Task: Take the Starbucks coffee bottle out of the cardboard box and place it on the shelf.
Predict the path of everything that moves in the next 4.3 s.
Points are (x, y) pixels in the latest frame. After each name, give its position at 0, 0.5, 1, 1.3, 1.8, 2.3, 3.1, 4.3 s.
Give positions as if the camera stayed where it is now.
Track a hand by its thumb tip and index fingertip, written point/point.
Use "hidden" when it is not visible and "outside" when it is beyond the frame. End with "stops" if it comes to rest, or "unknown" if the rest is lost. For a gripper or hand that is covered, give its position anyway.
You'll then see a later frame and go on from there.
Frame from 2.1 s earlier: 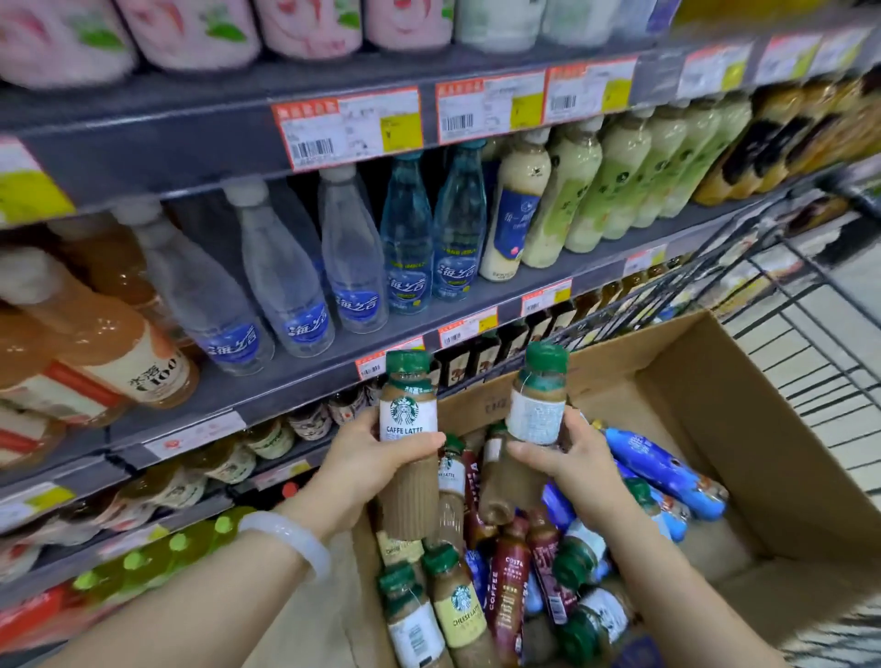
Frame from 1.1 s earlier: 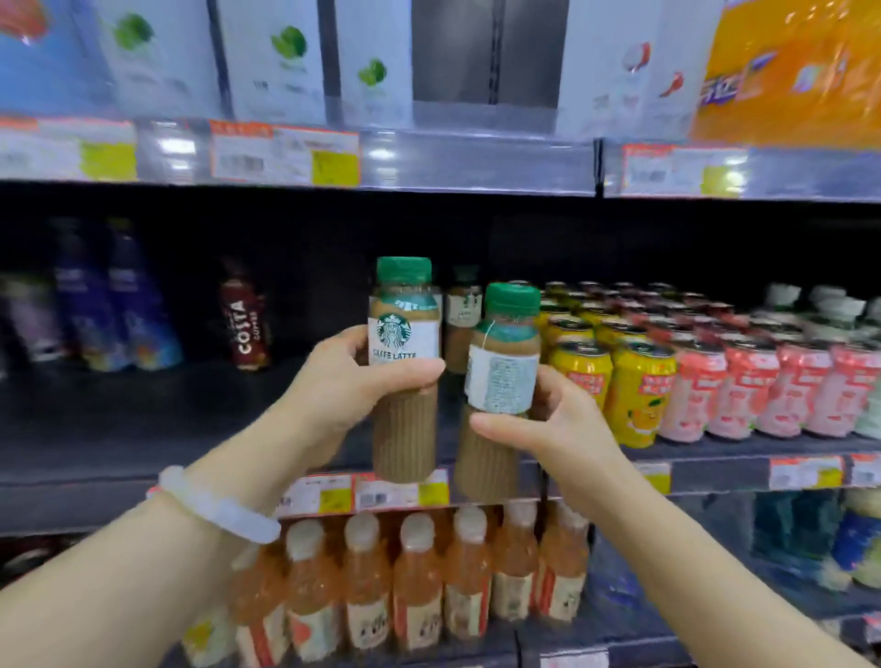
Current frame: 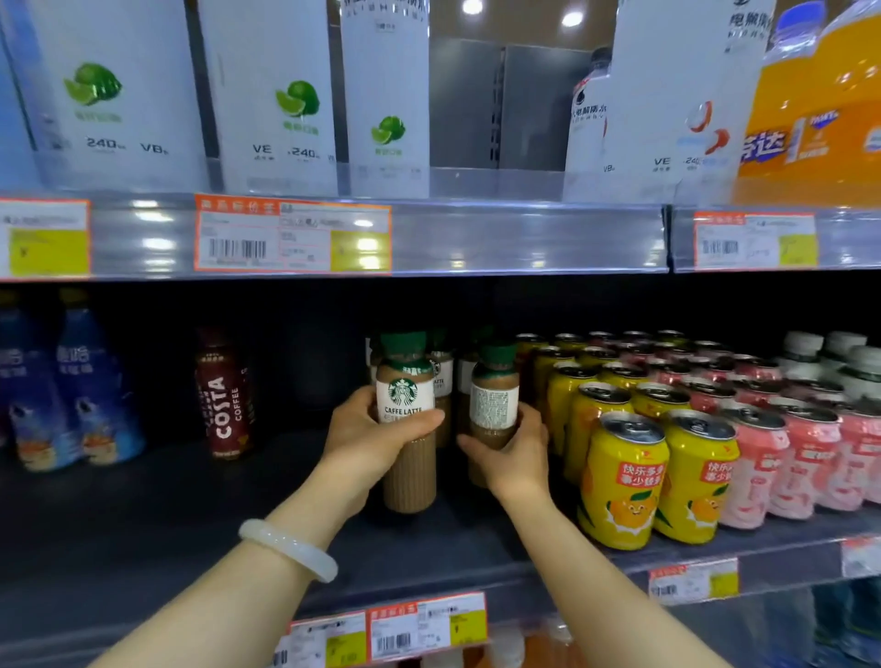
Starbucks caffe latte bottle: (406, 421) (431, 423) (432, 421) (436, 417) (442, 413) stops
Starbucks caffe latte bottle: (493, 416) (492, 412) (496, 410) (494, 409) (490, 404) stops
left hand: (440, 412)/(414, 388) (462, 417)/(436, 391) (454, 461)/(423, 419) (458, 459)/(423, 416) (460, 456)/(424, 418) (455, 457)/(419, 422) (456, 452)/(421, 422) (527, 526)/(519, 460)
right hand: (460, 440)/(507, 400) (467, 457)/(502, 400) (474, 454)/(514, 402) (476, 456)/(515, 402) (477, 450)/(508, 407) (476, 443)/(507, 409) (478, 446)/(509, 408) (543, 533)/(543, 475)

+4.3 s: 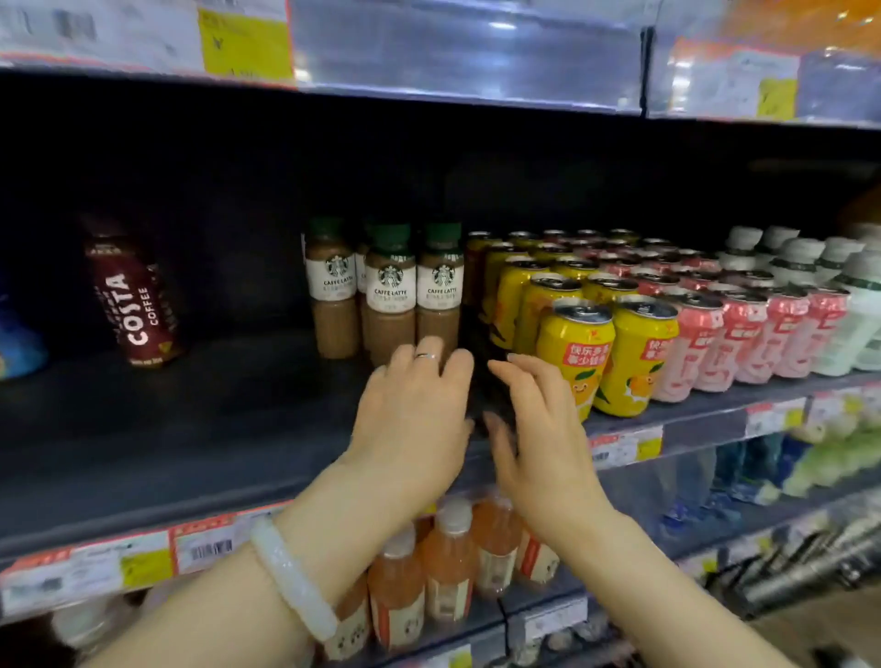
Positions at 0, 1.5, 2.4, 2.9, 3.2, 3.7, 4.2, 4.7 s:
Starbucks caffe latte bottle: hidden outside outside outside outside outside (329, 632) (284, 351)
Starbucks caffe latte bottle: hidden outside outside outside outside outside (499, 537) (423, 335)
left hand: (474, 408)/(467, 346) outside outside outside outside outside (408, 653)/(363, 597) (331, 365)/(301, 322)
right hand: (490, 414)/(492, 361) outside outside outside outside outside/(784, 658) (474, 659)/(491, 508) (389, 374)/(432, 301)

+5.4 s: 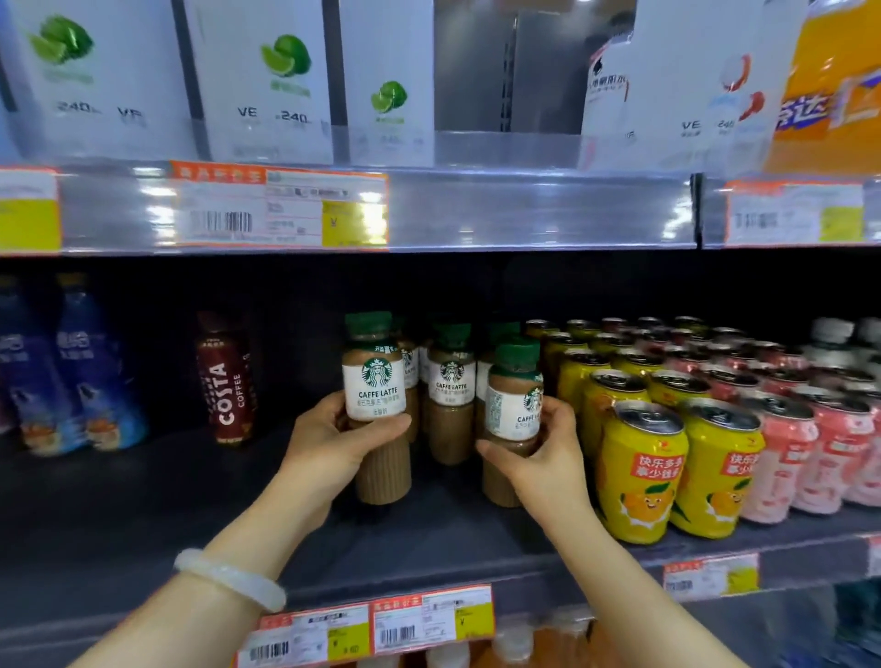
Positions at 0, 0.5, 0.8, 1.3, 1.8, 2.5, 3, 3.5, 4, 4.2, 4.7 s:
Starbucks caffe latte bottle: (377, 408) (394, 398) (398, 404) (405, 402) stops
Starbucks caffe latte bottle: (512, 424) (519, 415) (519, 416) (520, 414) (516, 412) (515, 409) stops
left hand: (406, 419)/(385, 386) (424, 408)/(402, 378) (427, 413)/(407, 387) (424, 438)/(390, 401) (427, 435)/(394, 398) (422, 427)/(372, 380) (552, 553)/(573, 495) outside outside outside outside
right hand: (474, 444)/(524, 396) (490, 439)/(531, 396) (489, 439)/(530, 400) (489, 444)/(530, 399) (482, 443)/(526, 400) (484, 437)/(538, 394) (575, 552)/(593, 493) outside outside outside outside

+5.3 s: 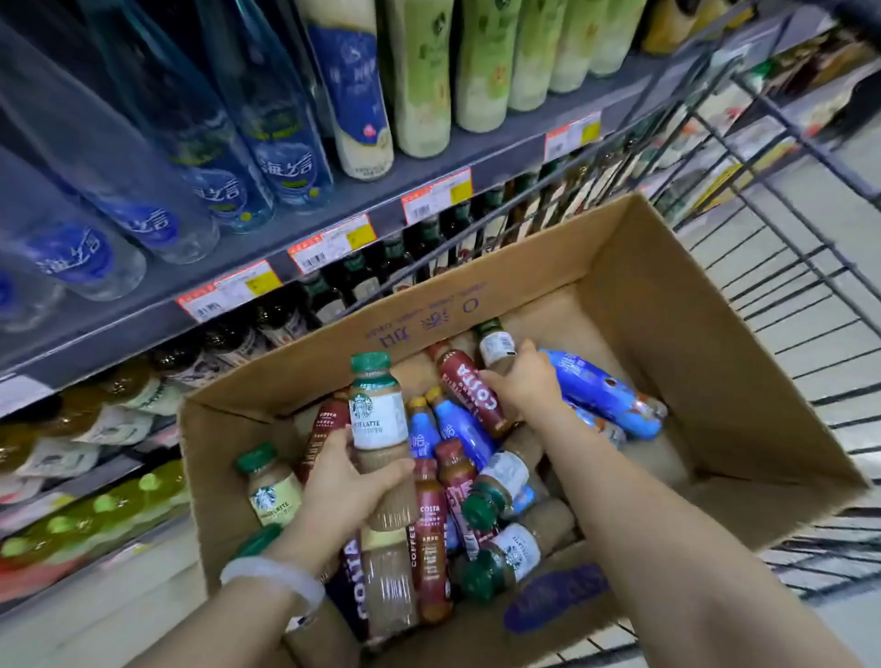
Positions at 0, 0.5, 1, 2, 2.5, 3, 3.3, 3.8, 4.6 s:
Starbucks caffe latte bottle: (381, 438) (340, 439) (91, 471) hidden hidden hidden hidden hidden hidden
Starbucks caffe latte bottle: (504, 361) (501, 387) (213, 436) hidden hidden hidden hidden hidden hidden
left hand: (416, 467)/(376, 431) (370, 461)/(327, 429) (123, 528)/(58, 468) unknown
right hand: (477, 373)/(515, 357) (474, 392)/(494, 384) (131, 535)/(194, 408) unknown

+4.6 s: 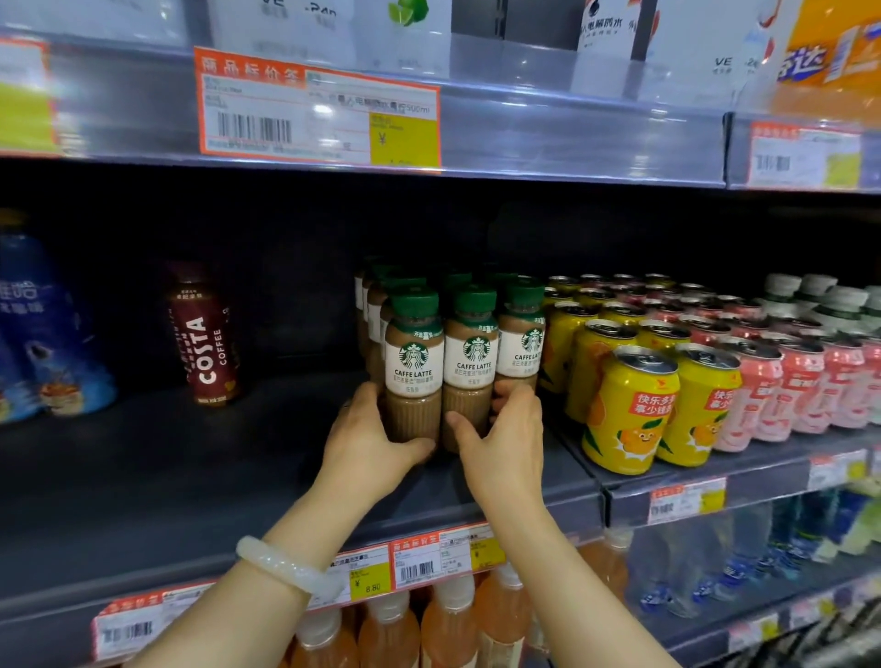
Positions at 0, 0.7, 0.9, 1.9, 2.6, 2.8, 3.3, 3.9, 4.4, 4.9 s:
Starbucks caffe latte bottle: (413, 376) (415, 372) (415, 371) (422, 356) stops
left hand: (434, 439)/(389, 385) (433, 436)/(387, 393) (436, 437)/(387, 393) (574, 541)/(574, 490) outside outside outside outside outside outside
right hand: (452, 409)/(492, 383) (456, 408)/(491, 381) (458, 406)/(491, 387) (583, 511)/(586, 488) outside outside outside outside outside outside

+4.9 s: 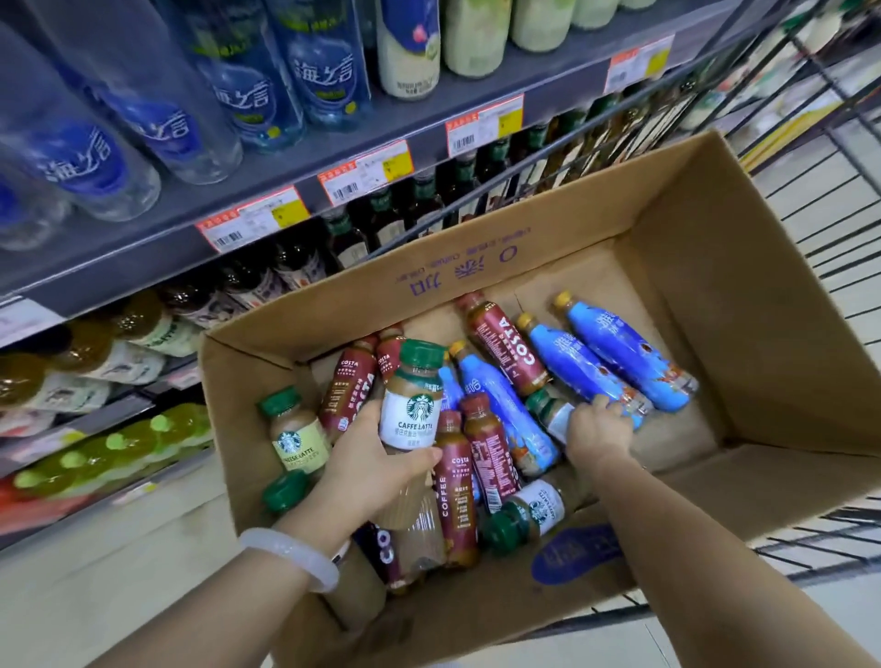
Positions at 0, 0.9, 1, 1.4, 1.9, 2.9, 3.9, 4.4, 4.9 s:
Starbucks caffe latte bottle: (407, 432) (63, 474) outside hidden hidden hidden hidden hidden hidden
Starbucks caffe latte bottle: (571, 427) (134, 475) outside hidden hidden hidden hidden hidden hidden
left hand: (443, 452)/(410, 406) (130, 496)/(71, 421) outside unknown
right hand: (578, 424)/(587, 405) (173, 466)/(183, 397) outside/(18, 417) unknown

